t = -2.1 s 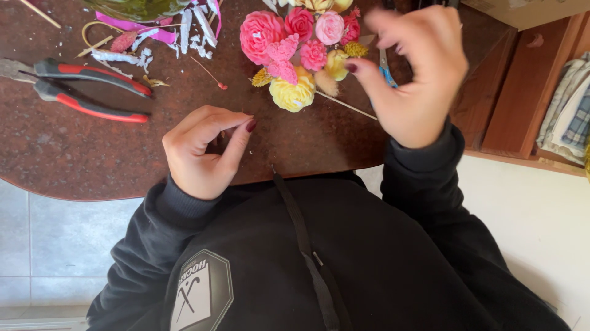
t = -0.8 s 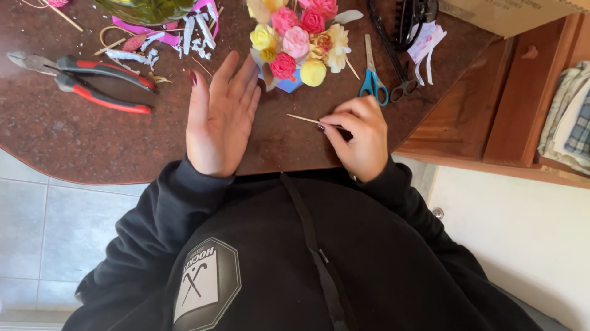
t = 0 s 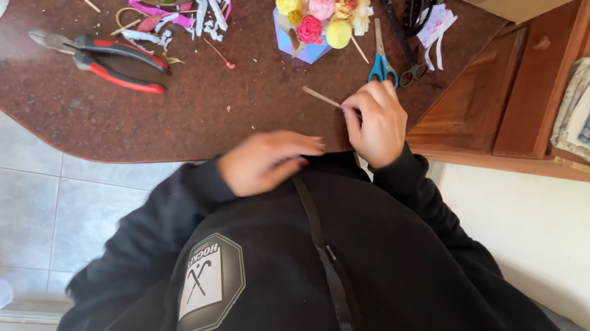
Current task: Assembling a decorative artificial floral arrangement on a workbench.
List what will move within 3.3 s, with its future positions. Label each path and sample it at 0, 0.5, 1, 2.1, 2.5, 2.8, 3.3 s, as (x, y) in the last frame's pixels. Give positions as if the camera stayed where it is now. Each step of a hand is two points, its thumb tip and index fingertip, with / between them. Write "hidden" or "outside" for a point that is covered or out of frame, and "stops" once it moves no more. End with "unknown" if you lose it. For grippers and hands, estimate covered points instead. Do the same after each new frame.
thin wooden skewer: (324, 98) (381, 83) (326, 117) (297, 96) (289, 95) stops
left hand: (296, 164)/(317, 149) (332, 148)/(333, 98) (266, 106)/(239, 53) (209, 83)/(206, 86) (230, 95)/(225, 63) (308, 57)/outside (319, 24)/outside
right hand: (346, 107)/(349, 106) (404, 96)/(404, 96) (347, 124)/(346, 121) (321, 122)/(325, 119) (337, 120)/(343, 114) (345, 48)/outside (331, 28)/outside

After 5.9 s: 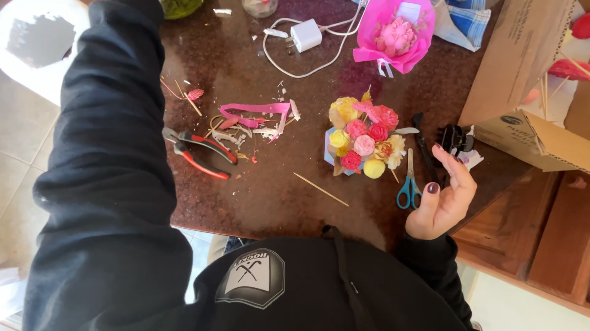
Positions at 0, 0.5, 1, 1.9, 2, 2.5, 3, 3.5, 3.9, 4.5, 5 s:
glass jar with gold ribbon: (260, 6) (260, 6) (258, 37) (253, 134) (259, 128) (255, 137) (295, 124) (274, 163) (281, 181) (287, 176) (290, 182)
right hand: (435, 182)/(454, 158) (437, 183)/(457, 160) (442, 195)/(465, 176) (287, 188)/(302, 135) (286, 188)/(302, 136) (287, 189)/(302, 136) (328, 134)/(264, 149) (316, 209)/(314, 220) (312, 240)/(335, 191) (265, 219)/(308, 191) (271, 231)/(306, 195)

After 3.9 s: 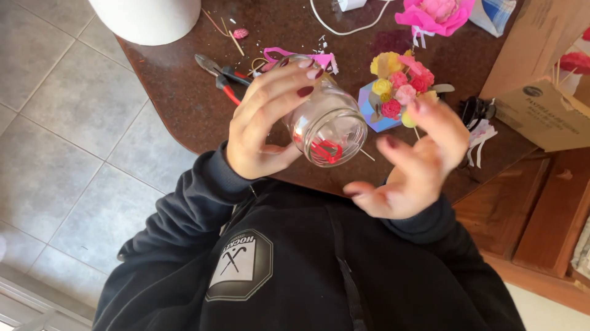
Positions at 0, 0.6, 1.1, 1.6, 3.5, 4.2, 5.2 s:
thin wooden skewer: (367, 154) (367, 154) (367, 154) (367, 154) (367, 154) (367, 154) (343, 140)
red and black cutting pliers: (226, 78) (226, 78) (226, 78) (226, 78) (226, 78) (226, 78) (215, 103)
glass jar with gold ribbon: (324, 121) (313, 124) (311, 130) (307, 118) hidden hidden hidden
left hand: (320, 132)/(305, 93) (318, 135)/(311, 94) (325, 136)/(319, 96) (315, 134)/(304, 86) (224, 27)/(228, 17) (198, 98)/(208, 73) (206, 100)/(218, 82)
right hand: (349, 183)/(377, 138) (298, 162)/(341, 141) (301, 175)/(339, 145) (334, 168)/(352, 124) (384, 186)/(383, 156) (372, 186)/(369, 168) (367, 158)/(369, 154)

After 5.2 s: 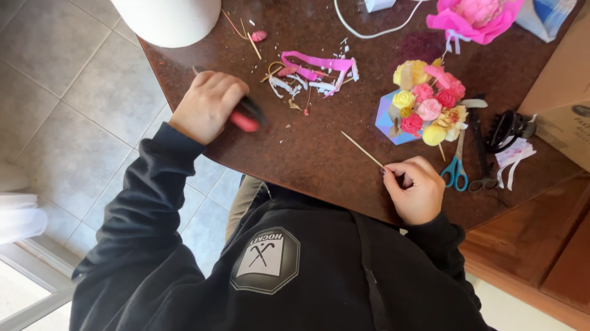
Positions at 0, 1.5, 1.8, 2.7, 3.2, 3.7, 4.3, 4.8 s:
thin wooden skewer: (364, 151) (363, 148) (363, 147) (396, 146) stops
red and black cutting pliers: (240, 109) hidden hidden (196, 175) (192, 174) (196, 186) (183, 194) (203, 166)
right hand: (387, 169)/(390, 165) (385, 168)/(388, 164) (387, 167)/(388, 160) (277, 185)/(254, 142) (257, 167)/(243, 115) (202, 63)/(219, 14) (166, 2)/outside outside

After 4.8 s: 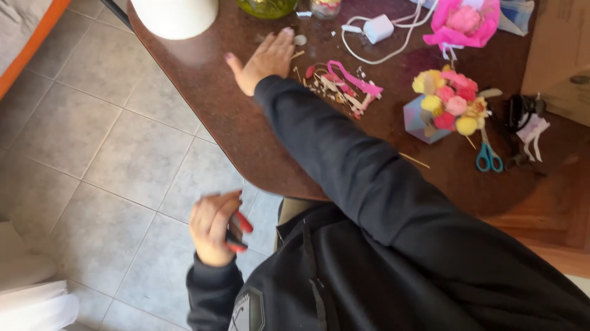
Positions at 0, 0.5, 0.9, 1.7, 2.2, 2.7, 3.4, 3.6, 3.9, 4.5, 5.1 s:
pink and yellow flower arrangement in a pot: (447, 104) (447, 104) (447, 104) (447, 104) (447, 104) (447, 104) (464, 131) (459, 134) (470, 129) stops
thin wooden skewer: (414, 160) (414, 160) hidden hidden (431, 173) (451, 181) (442, 198) (440, 201) (439, 202) (402, 196) (359, 122)
red and black cutting pliers: (235, 230) (247, 113) (262, 99) (244, 87) stops
pile of pink ribbon and white paper scraps: (343, 85) (343, 85) (370, 106) (376, 104) (376, 104) (376, 104) (376, 104) (376, 104) (342, 96) (390, 82) (390, 82)
left hand: (242, 216)/(235, 200) (270, 131)/(253, 104) (273, 114)/(268, 73) (353, 134)/(369, 90) (319, 127)/(335, 118) (421, 239)/(442, 212) (408, 170)/(414, 135) (407, 148)/(418, 116) (384, 120)/(375, 85) (333, 72)/(341, 63) (325, 89)/(324, 51)
right hand: (225, 54)/(272, 27) (305, 167)/(309, 122) (362, 135)/(340, 112) (392, 70)/(341, 68) (436, 193)/(443, 178) (470, 201)/(473, 200) (458, 218)/(459, 218) (455, 219)/(456, 219) (455, 220)/(456, 220) (428, 205)/(429, 202) (342, 104)/(347, 63)

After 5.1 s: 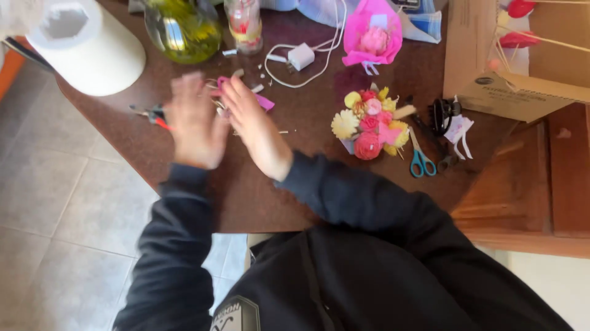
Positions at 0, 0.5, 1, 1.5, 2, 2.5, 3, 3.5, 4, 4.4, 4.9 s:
pink and yellow flower arrangement in a pot: (371, 124) (371, 124) (348, 135) (337, 138) (325, 149) (332, 155) (337, 150) stops
white and lilac paper cutout: (458, 129) (458, 129) (458, 129) (458, 129) (458, 129) (458, 129) (458, 129) (458, 129) (458, 129) (458, 126) (472, 128)
left hand: (225, 115)/(212, 82) (252, 167)/(248, 148) (350, 157)/(292, 108) (337, 159)/(279, 113) (326, 173)/(269, 123) (335, 206)/(284, 135) (305, 198)/(251, 151) (288, 188)/(265, 161) (273, 187)/(270, 174) (273, 185)/(270, 171) (277, 183)/(273, 170)
right hand: (224, 129)/(228, 91) (387, 192)/(384, 182) (372, 195)/(377, 167) (374, 188)/(380, 161) (379, 180)/(381, 145) (385, 186)/(373, 147) (437, 163)/(448, 128) (436, 156)/(449, 126) (497, 155)/(506, 147) (459, 132)/(474, 121) (483, 133)/(485, 131)

